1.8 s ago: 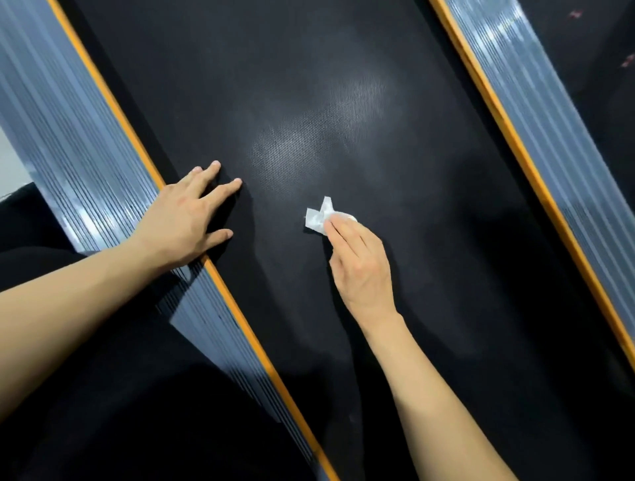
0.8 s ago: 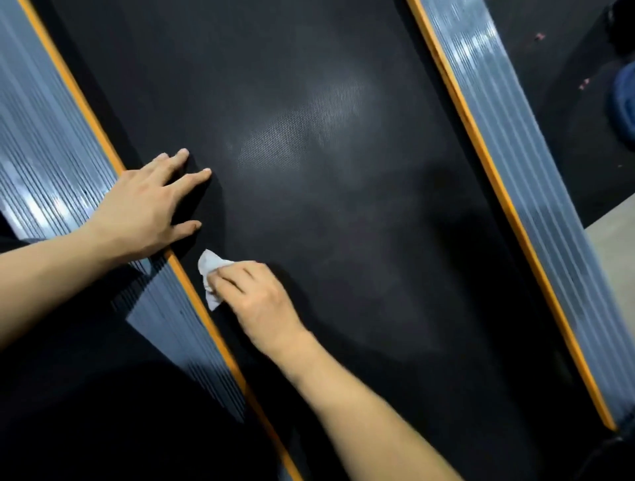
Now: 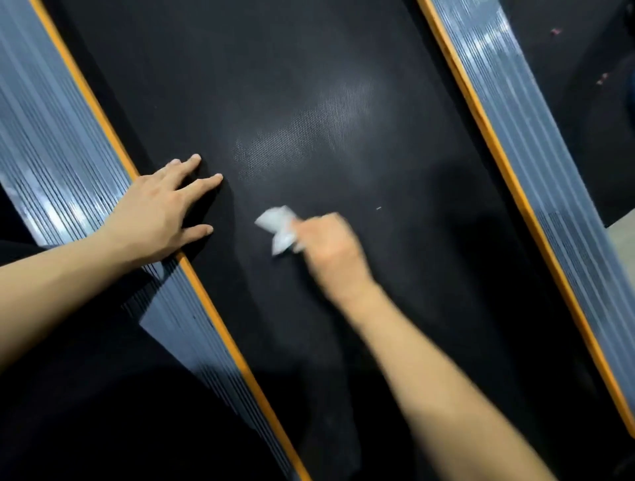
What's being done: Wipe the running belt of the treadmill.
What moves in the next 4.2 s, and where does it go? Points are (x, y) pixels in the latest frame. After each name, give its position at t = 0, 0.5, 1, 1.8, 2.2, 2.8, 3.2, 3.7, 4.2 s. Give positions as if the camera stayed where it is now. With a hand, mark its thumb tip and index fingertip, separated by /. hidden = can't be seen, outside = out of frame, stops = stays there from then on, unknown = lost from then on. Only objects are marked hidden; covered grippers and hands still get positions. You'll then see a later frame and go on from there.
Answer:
crumpled white wipe: (280, 229) (413, 170) (350, 201) (300, 216) (371, 200) (410, 218) (369, 220) (420, 193) (372, 158)
right hand: (305, 227)/(301, 237) (431, 182)/(422, 175) (356, 228)/(346, 216) (329, 233)/(313, 231) (380, 224)/(374, 217) (426, 226)/(416, 214) (373, 227)/(376, 203) (424, 201)/(436, 178) (384, 170)/(371, 157)

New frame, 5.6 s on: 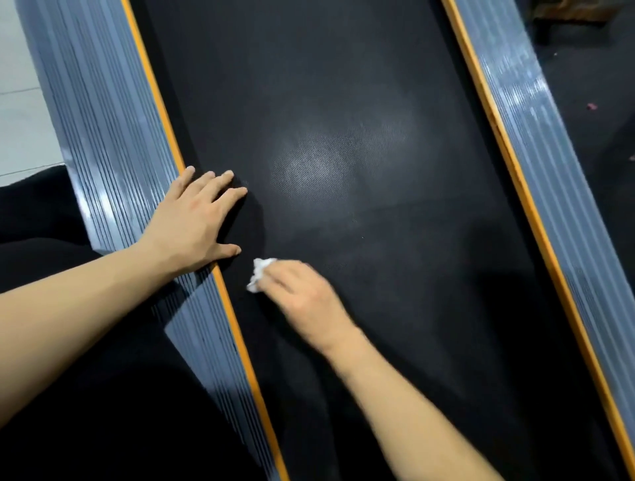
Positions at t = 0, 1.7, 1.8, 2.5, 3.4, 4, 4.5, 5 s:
crumpled white wipe: (260, 274) (296, 133) (211, 153) (210, 141) (431, 135) (322, 98) (414, 131) (442, 143)
left hand: (241, 252)/(241, 186) (186, 181)/(186, 158) (172, 168)/(172, 143) (163, 164)/(164, 128) (226, 212)/(222, 176) (224, 216)/(223, 175) (224, 216)/(224, 176) (219, 217)/(222, 176)
right hand: (266, 276)/(258, 273) (310, 141)/(291, 133) (223, 160)/(214, 160) (220, 145)/(214, 149) (437, 150)/(427, 137) (325, 103)/(324, 84) (425, 139)/(419, 133) (445, 151)/(437, 141)

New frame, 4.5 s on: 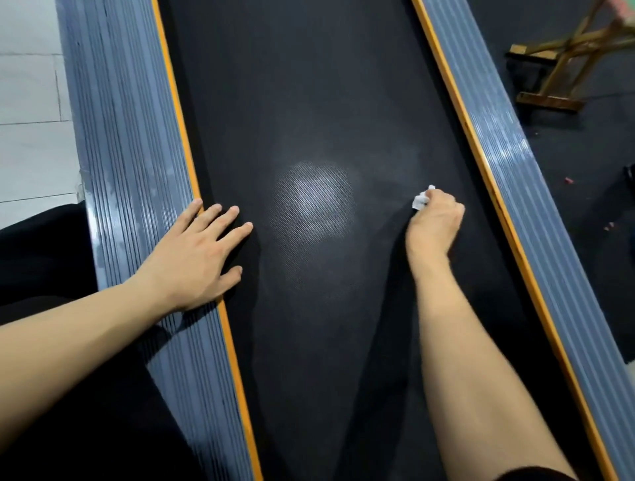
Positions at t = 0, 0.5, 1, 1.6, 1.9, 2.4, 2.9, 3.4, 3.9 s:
crumpled white wipe: (423, 198) (449, 212) (365, 187) (350, 179) (290, 181) (429, 162) (431, 162) (264, 164) (375, 151)
left hand: (240, 270)/(242, 228) (235, 271)/(240, 229) (240, 269)/(239, 229) (239, 266)/(240, 229) (211, 228)/(211, 211) (256, 157)/(267, 129) (235, 177)/(255, 126) (232, 175)/(243, 128) (228, 174)/(226, 116)
right hand: (433, 207)/(427, 200) (452, 220)/(444, 209) (372, 195)/(362, 193) (353, 188)/(344, 188) (296, 185)/(293, 181) (434, 170)/(432, 158) (437, 166)/(437, 165) (272, 165)/(269, 162) (383, 167)/(374, 167)

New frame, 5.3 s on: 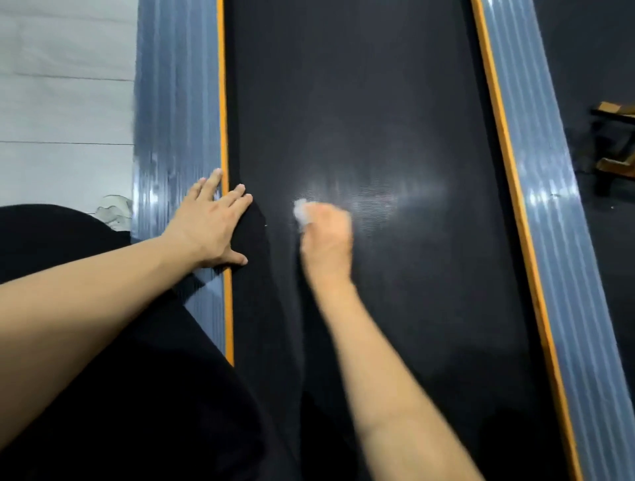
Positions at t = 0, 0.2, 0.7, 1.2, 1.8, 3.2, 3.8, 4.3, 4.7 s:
crumpled white wipe: (302, 213) (264, 226) (276, 226) (406, 200) (282, 207) (346, 194) (258, 197) (378, 184) (307, 181)
left hand: (253, 259)/(247, 187) (250, 260)/(249, 190) (243, 256)/(248, 193) (270, 289)/(292, 256) (257, 320)/(288, 282) (260, 312)/(286, 282) (260, 300)/(282, 271) (275, 270)/(299, 230) (293, 282)/(305, 226)
right hand: (310, 218)/(307, 221) (271, 229)/(267, 220) (267, 240)/(262, 221) (412, 220)/(407, 205) (299, 215)/(287, 202) (360, 204)/(350, 189) (267, 219)/(254, 207) (382, 197)/(373, 197) (312, 198)/(306, 197)

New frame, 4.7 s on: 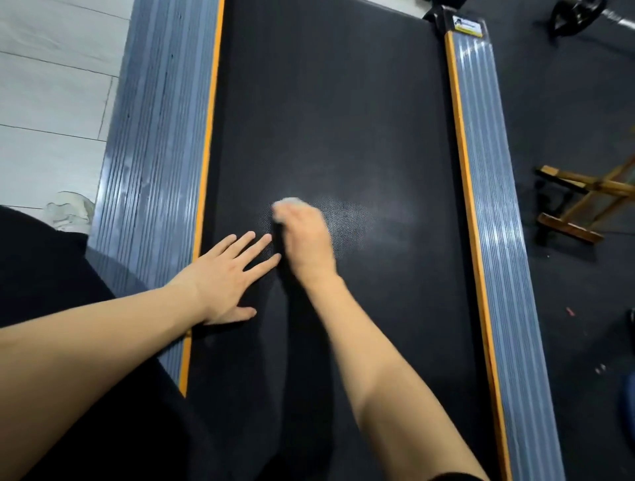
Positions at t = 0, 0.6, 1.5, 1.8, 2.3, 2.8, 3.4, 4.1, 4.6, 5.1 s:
crumpled white wipe: (286, 205) (323, 181) (229, 184) (442, 196) (447, 199) (452, 197) (280, 152) (281, 141) (447, 179) (372, 131)
left hand: (260, 305)/(279, 249) (256, 313)/(277, 250) (259, 309)/(276, 250) (268, 274)/(277, 241) (266, 232)/(287, 177) (262, 238)/(287, 188) (242, 262)/(282, 233) (243, 253)/(281, 231) (259, 230)/(285, 196) (249, 239)/(279, 200)
right hand: (289, 223)/(283, 220) (324, 195)/(321, 203) (239, 206)/(227, 199) (444, 215)/(434, 208) (444, 213)/(445, 198) (456, 212)/(455, 208) (289, 173)/(278, 178) (279, 164)/(266, 162) (451, 194)/(447, 188) (365, 149)/(367, 161)

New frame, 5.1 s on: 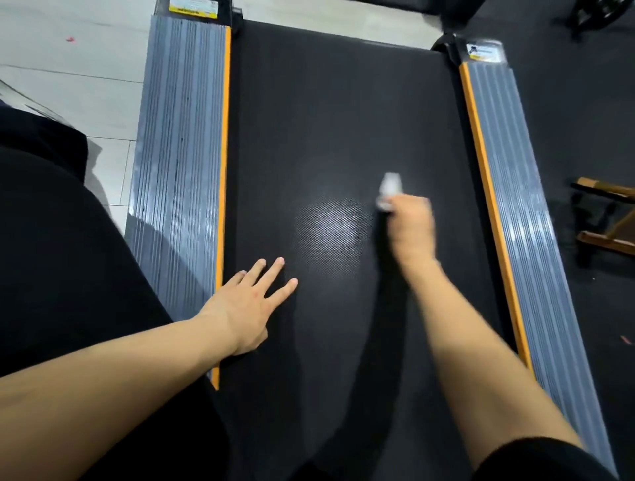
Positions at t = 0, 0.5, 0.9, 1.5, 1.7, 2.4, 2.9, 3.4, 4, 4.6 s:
crumpled white wipe: (389, 191) (235, 199) (467, 199) (464, 209) (462, 207) (457, 205) (400, 175) (450, 190) (462, 178) (429, 154)
left hand: (268, 319)/(296, 274) (266, 322)/(291, 276) (269, 323)/(296, 274) (271, 322)/(299, 273) (282, 296)/(294, 265) (289, 253)/(313, 212) (262, 273)/(291, 233) (261, 270)/(288, 241) (265, 253)/(284, 225) (270, 244)/(286, 207)
right hand: (383, 210)/(386, 223) (254, 218)/(234, 209) (467, 213)/(453, 212) (459, 224)/(449, 216) (448, 230)/(444, 215) (450, 221)/(455, 215) (403, 194)/(399, 197) (458, 212)/(452, 209) (466, 197)/(459, 200) (436, 171)/(427, 170)

